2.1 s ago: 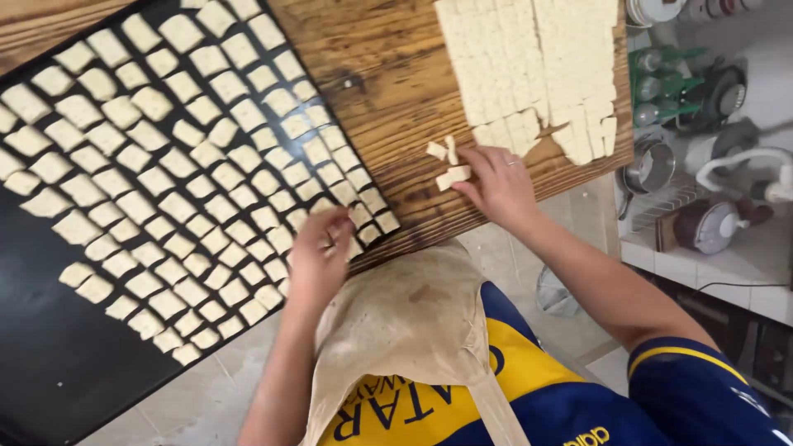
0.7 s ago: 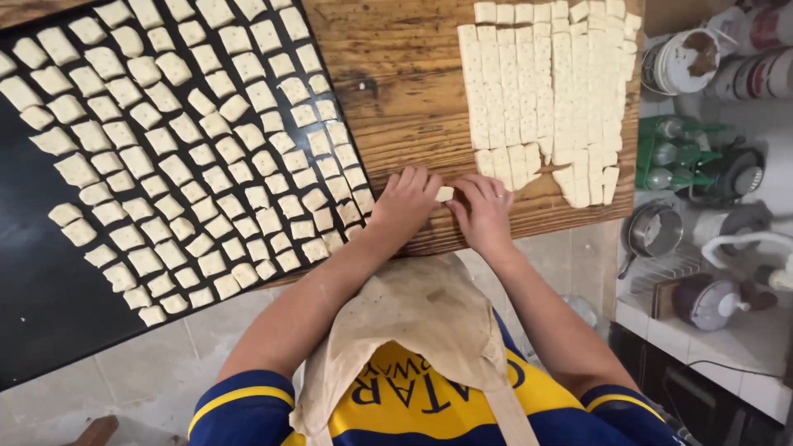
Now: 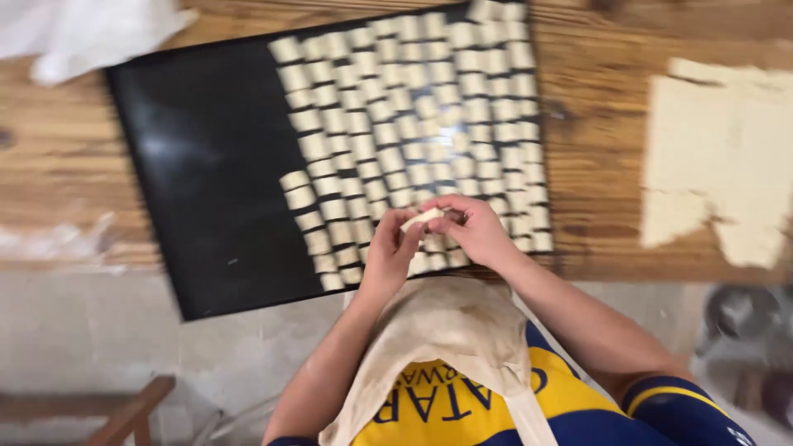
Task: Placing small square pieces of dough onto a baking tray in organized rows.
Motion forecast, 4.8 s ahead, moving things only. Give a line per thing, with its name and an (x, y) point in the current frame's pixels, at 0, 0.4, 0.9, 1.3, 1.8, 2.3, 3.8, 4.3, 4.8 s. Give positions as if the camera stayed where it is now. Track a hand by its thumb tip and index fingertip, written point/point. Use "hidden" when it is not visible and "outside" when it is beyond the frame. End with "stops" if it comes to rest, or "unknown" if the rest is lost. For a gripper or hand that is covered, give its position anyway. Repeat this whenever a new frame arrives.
small bunch of dough pieces: (421, 219) (288, 238) (276, 176) (253, 196) (245, 216) (263, 150) hidden hidden hidden
scored dough strip: hidden hidden hidden hidden hidden hidden (722, 96) outside (626, 132)
left hand: (415, 225)/(416, 221) (287, 250)/(293, 231) (277, 179)/(278, 165) (257, 203)/(248, 191) (247, 221)/(239, 214) (267, 156)/(255, 146) (647, 172)/(623, 132) (663, 180)/(675, 123) (584, 153)/(561, 123)
right hand: (430, 223)/(429, 208) (283, 157)/(286, 150) (260, 140)/(259, 132) (287, 172)/(293, 159) (279, 141)/(281, 139) (248, 124)/(250, 109) (655, 123)/(661, 102) (722, 130)/(737, 104) (603, 127)/(585, 119)

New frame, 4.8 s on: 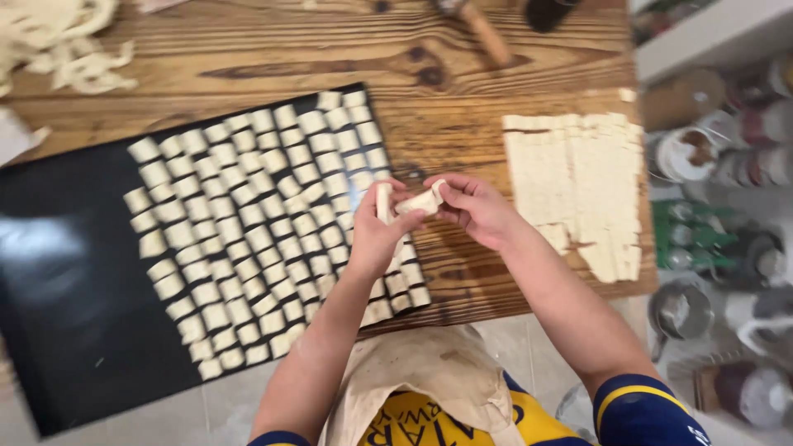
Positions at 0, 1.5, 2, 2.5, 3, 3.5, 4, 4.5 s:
scored dough strip: (415, 202) (116, 343) (144, 422) (175, 393) (165, 388) (166, 373) (144, 350) hidden
left hand: (422, 213)/(402, 188) (102, 310)/(104, 305) (134, 425)/(143, 391) (195, 404)/(194, 389) (178, 391)/(174, 373) (174, 382)/(164, 363) (156, 349)/(144, 342) (119, 373)/(105, 369)
right hand: (439, 186)/(429, 180) (106, 275)/(108, 260) (163, 364)/(160, 351) (151, 376)/(148, 366) (149, 388)/(154, 370) (150, 371)/(151, 356) (122, 364)/(131, 349) (162, 291)/(165, 274)

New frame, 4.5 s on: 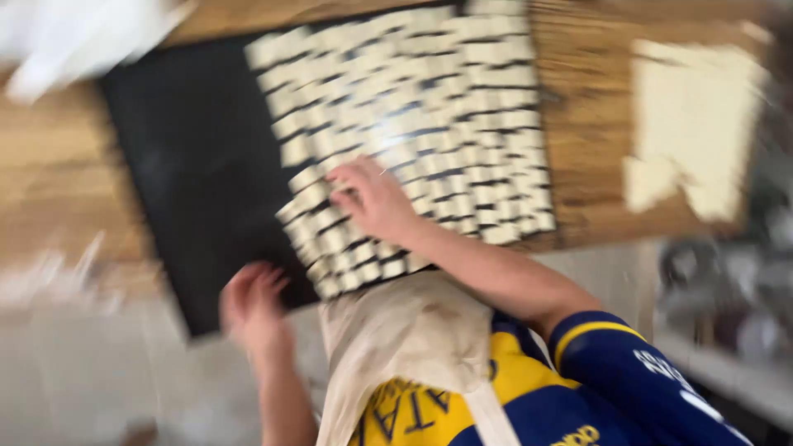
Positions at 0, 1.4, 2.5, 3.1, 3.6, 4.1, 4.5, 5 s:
short dough strip: hidden (625, 180) (283, 235) (274, 225) (259, 173) hidden hidden hidden
left hand: (265, 280)/(254, 275) (637, 183)/(636, 168) (290, 244)/(282, 231) (272, 225)/(265, 211) (267, 179)/(252, 168) (241, 254)/(234, 247) (233, 260)/(239, 257) (364, 251)/(361, 247)
right hand: (332, 194)/(331, 177) (636, 180)/(635, 165) (273, 237)/(271, 225) (253, 192)/(251, 195) (252, 154)/(248, 149) (297, 121)/(298, 100) (596, 101)/(597, 86) (621, 69)/(620, 39)

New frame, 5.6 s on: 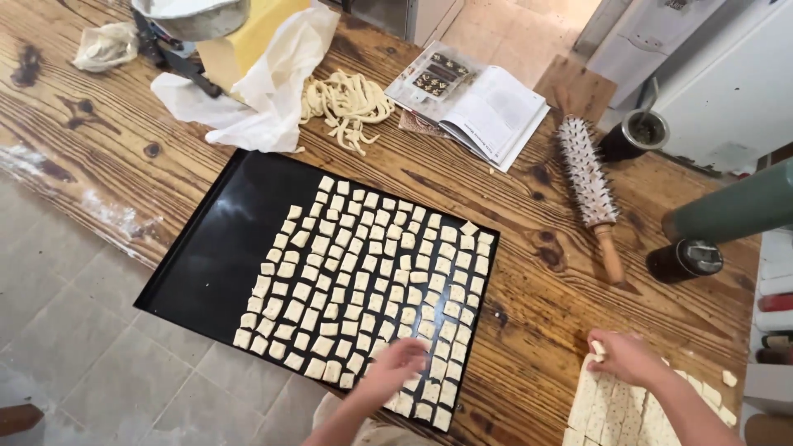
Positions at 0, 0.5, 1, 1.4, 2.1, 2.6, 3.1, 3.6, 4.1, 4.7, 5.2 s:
long dough strip: (585, 390) (625, 391) (546, 363) (344, 309) (227, 231) (226, 218) (226, 200) (229, 190) (192, 235) (185, 291) (167, 314)
left hand: (425, 364)/(429, 350) (607, 406)/(598, 407) (566, 338)/(573, 340) (363, 292)/(369, 289) (250, 232)/(258, 226) (257, 212)/(263, 211) (236, 185)/(238, 184) (250, 200)/(248, 196) (208, 238)/(215, 232) (196, 292)/(205, 285) (180, 313)/(187, 305)
right hand: (589, 371)/(589, 359) (615, 395)/(635, 396) (583, 335)/(574, 320) (417, 282)/(414, 273) (291, 190)/(292, 179) (312, 182)/(312, 176) (243, 221)/(256, 219) (256, 204)/(263, 192) (314, 170)/(323, 169) (215, 283)/(222, 278) (201, 303)/(211, 297)

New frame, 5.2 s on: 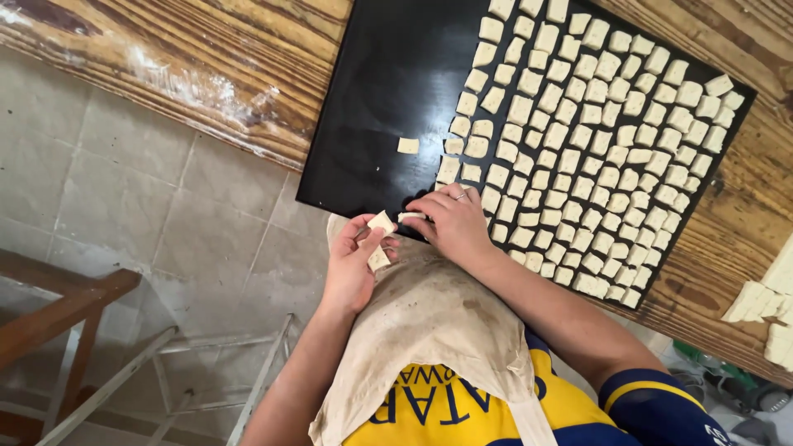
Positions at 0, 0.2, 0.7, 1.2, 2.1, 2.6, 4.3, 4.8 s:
long dough strip: (379, 240) (383, 244) (393, 243) (389, 233) (414, 202) (417, 187) hidden hidden
short dough strip: hidden hidden hidden hidden (767, 301) (767, 301) (768, 308) (739, 273)
loose dough pieces: hidden hidden hidden hidden hidden hidden (774, 313) (747, 294)
left hand: (379, 231)/(377, 218) (383, 237)/(381, 224) (392, 234)/(390, 221) (393, 247)/(384, 206) (415, 214)/(402, 192) (426, 195)/(411, 182) (401, 154)/(412, 159) (671, 270)/(663, 254)
right hand: (404, 219)/(409, 208) (407, 219)/(412, 213) (409, 218)/(411, 204) (420, 194)/(430, 190) (419, 195)/(416, 183) (419, 189)/(420, 171) (754, 300)/outside (759, 306)/(778, 301)

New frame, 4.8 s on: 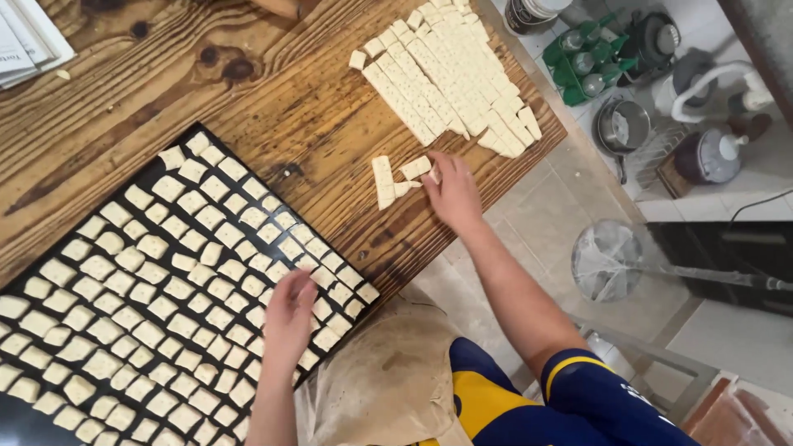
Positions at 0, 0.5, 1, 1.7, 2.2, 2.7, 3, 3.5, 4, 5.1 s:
short dough strip: (383, 181) (392, 175) (350, 216) outside outside outside outside outside hidden hidden
loose dough pieces: (418, 170) (414, 168) (416, 169) (416, 169) (416, 169) (416, 169) (416, 169) (416, 169) (416, 169) (389, 183)
left hand: (315, 286)/(309, 271) (396, 196)/(385, 171) (356, 219)/(353, 206) outside/(162, 443) outside outside outside outside outside (244, 321)/(244, 302)
right hand: (422, 178)/(428, 154) (400, 199)/(402, 183) (387, 212)/(392, 178) (83, 431)/(79, 414) outside outside outside outside outside (375, 194)/(388, 187)

